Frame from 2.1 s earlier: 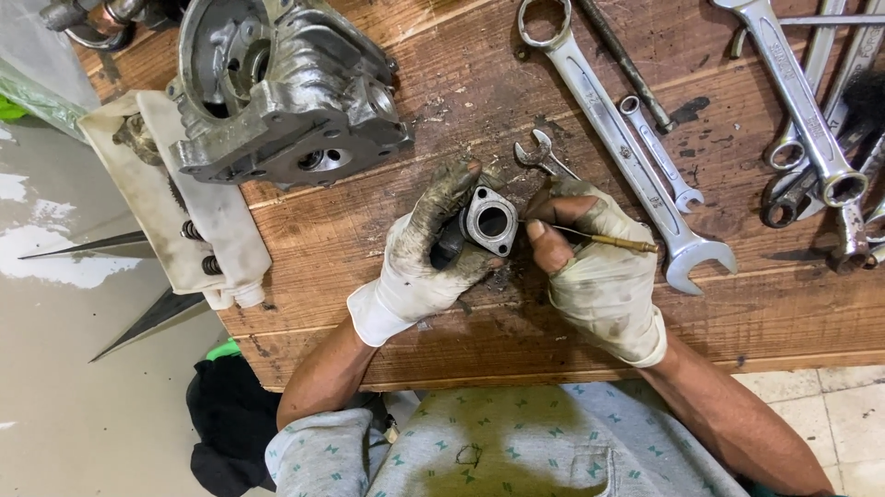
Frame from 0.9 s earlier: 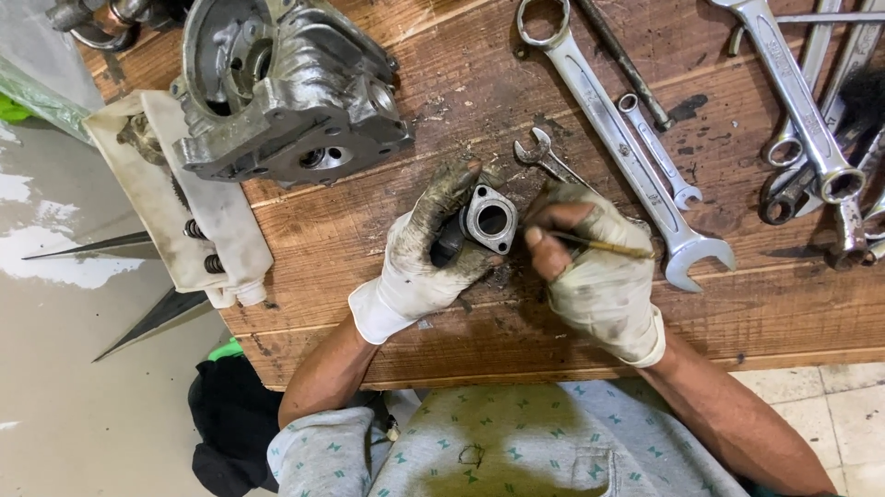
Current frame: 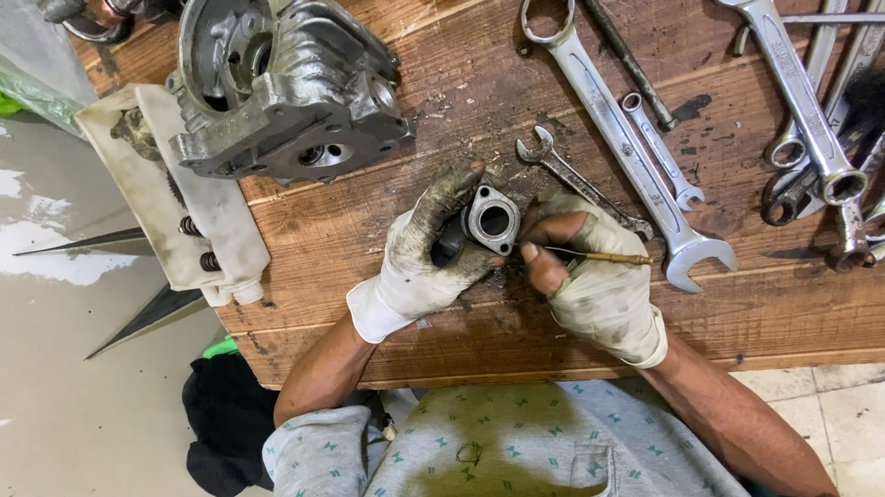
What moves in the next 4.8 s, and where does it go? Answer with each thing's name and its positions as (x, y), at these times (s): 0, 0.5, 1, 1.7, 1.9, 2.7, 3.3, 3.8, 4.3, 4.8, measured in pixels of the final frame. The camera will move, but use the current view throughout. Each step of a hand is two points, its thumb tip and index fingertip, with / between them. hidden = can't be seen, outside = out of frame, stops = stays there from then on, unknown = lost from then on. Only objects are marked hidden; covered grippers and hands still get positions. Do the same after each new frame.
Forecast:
thin brass-handled scraping tool: (589, 255) (590, 256) (592, 251) (591, 255) (591, 256) (576, 276) (588, 324) (596, 306) (602, 290) (608, 276)
left hand: (501, 248)/(471, 165) (500, 245)/(472, 165) (501, 247)/(473, 166) (502, 247)/(474, 166) (501, 247)/(472, 165) (498, 249)/(463, 169) (497, 249)/(463, 171) (498, 250)/(459, 169) (502, 252)/(456, 172) (499, 269)/(474, 189)
right hand: (534, 240)/(529, 237) (535, 246)/(534, 234) (534, 256)/(538, 230) (530, 234)/(533, 234) (528, 234)/(531, 233) (499, 251)/(502, 244) (492, 329)/(495, 316) unknown

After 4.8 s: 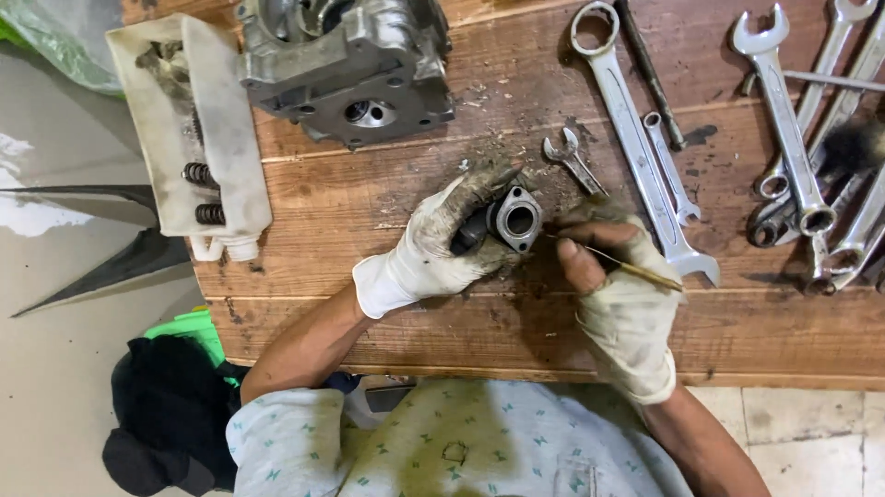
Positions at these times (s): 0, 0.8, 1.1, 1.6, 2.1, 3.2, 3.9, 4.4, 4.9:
black intake pipe with metal flange: (510, 222) (509, 223) (511, 228) (502, 231) (493, 218) (501, 213) stops
thin brass-handled scraping tool: (621, 264) (593, 273) (633, 278) (642, 275) (597, 236) (602, 227) (599, 232) (597, 234) (596, 238)
left hand: (515, 252)/(505, 172) (520, 246)/(514, 173) (524, 241)/(518, 178) (511, 249)/(485, 191) (500, 256)/(478, 172) (503, 248)/(493, 157) (504, 250)/(494, 160) (506, 249)/(496, 158) (509, 250)/(502, 155)
right hand: (565, 242)/(571, 237) (539, 251)/(545, 242) (571, 247)/(577, 238) (595, 250)/(611, 246) (552, 223)/(570, 219) (556, 218)/(565, 215) (553, 225)/(565, 225) (555, 229)/(560, 230) (552, 229)/(557, 229)

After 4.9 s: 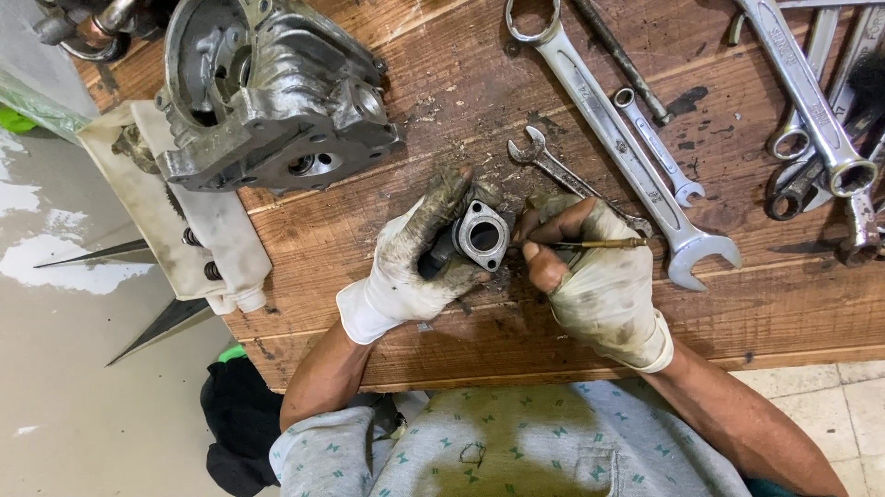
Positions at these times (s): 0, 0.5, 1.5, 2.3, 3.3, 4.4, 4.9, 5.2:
black intake pipe with metal flange: (476, 239) (475, 238) (476, 240) (474, 242) (474, 241) (439, 238) (453, 261) (448, 276)
thin brass-handled scraping tool: (584, 244) (584, 240) (581, 255) (584, 257) (573, 273) (582, 281) stops
left hand: (487, 276)/(461, 176) (487, 274)/(460, 177) (483, 267)/(457, 180) (485, 267)/(459, 180) (485, 268)/(455, 178) (478, 268)/(394, 188) (493, 287)/(440, 199) (486, 284)/(441, 225)
right hand: (534, 243)/(540, 240) (533, 243)/(538, 242) (524, 241)/(520, 242) (525, 246)/(532, 239) (519, 252)/(528, 250) (526, 256)/(534, 247) (533, 265)/(529, 264) (524, 272)/(523, 269)

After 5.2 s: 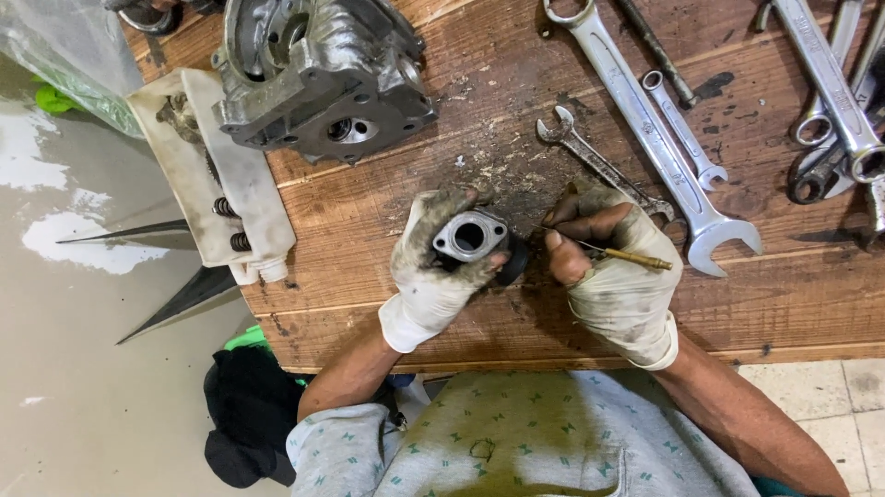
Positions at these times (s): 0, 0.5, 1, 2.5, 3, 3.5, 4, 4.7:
black intake pipe with metal flange: (474, 242) (476, 252) (475, 251) (487, 255) (488, 254) (489, 256) (485, 260) (485, 262)
thin brass-handled scraping tool: (608, 251) (580, 269) (575, 289) (576, 283) (567, 295) (563, 293) (560, 293) (556, 293)
left hand: (511, 251)/(471, 191) (505, 254)/(470, 213) (501, 248)/(468, 211) (505, 260)/(480, 220) (503, 253)/(482, 218) (504, 252)/(482, 218) (503, 259)/(482, 220) (509, 281)/(487, 224)
right hand: (548, 242)/(546, 241) (517, 252)/(519, 256) (520, 267)/(530, 272) (521, 253)/(535, 241) (534, 263)/(527, 255) (528, 262)/(529, 249) (549, 256)/(518, 239) (503, 279)/(511, 266)

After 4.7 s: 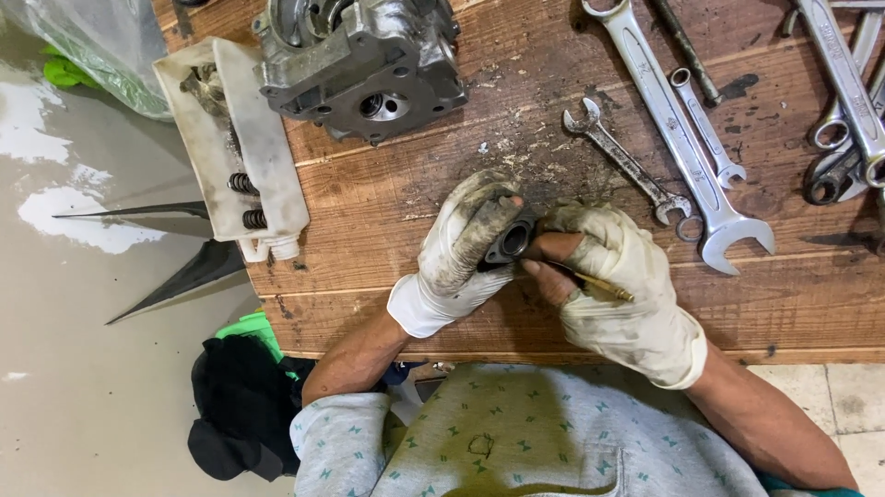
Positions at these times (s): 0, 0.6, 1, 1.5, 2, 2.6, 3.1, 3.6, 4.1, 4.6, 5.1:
black intake pipe with metal flange: (509, 243) (507, 238) (503, 236) (478, 221) (473, 218) (476, 220) (473, 219) (473, 217) (475, 216) (475, 218) (478, 222)
thin brass-handled scraping tool: (579, 275) (568, 272) (567, 262) (592, 233) (570, 238) (575, 234) (566, 249) (570, 245) (570, 247) (561, 260) (581, 238)
left hand: (531, 263)/(514, 205) (525, 247)/(510, 198) (521, 251)/(505, 201) (512, 224)/(484, 184) (507, 226)/(476, 184) (506, 228)/(474, 183) (503, 230)/(470, 183) (502, 230)/(468, 182) (501, 232)/(469, 185) stops
right hand: (526, 260)/(536, 246) (542, 247)/(546, 235) (532, 235)/(542, 225) (543, 222)/(552, 216) (520, 220)/(525, 220) (522, 219)/(529, 214) (515, 234)/(520, 226) (517, 227)/(520, 225) (515, 230)/(518, 226) (512, 235)/(518, 229) (529, 216)/(535, 210)

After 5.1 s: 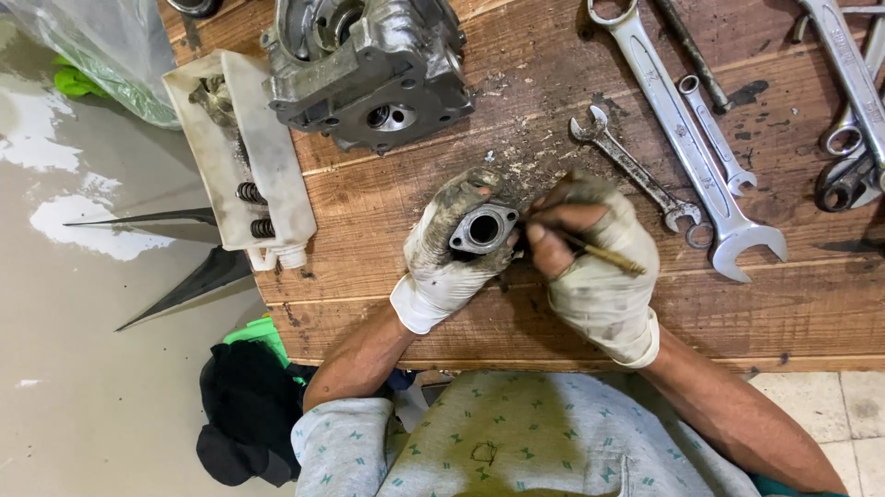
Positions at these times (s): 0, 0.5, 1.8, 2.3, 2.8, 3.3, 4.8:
thin brass-handled scraping tool: (586, 248) (584, 251) (534, 293) (541, 275) (583, 246) (578, 251) (592, 237)
left hand: (508, 244)/(476, 197) (510, 246)/(479, 200) (498, 260)/(487, 206) (500, 257)/(487, 206) (500, 257)/(486, 207) (501, 256)/(485, 207) (512, 251)/(489, 205)
right hand: (533, 226)/(539, 221) (529, 222)/(539, 218) (512, 262)/(511, 251) (492, 241)/(497, 232) (529, 235)/(536, 230) (524, 237)/(527, 233) (534, 224)/(542, 222)

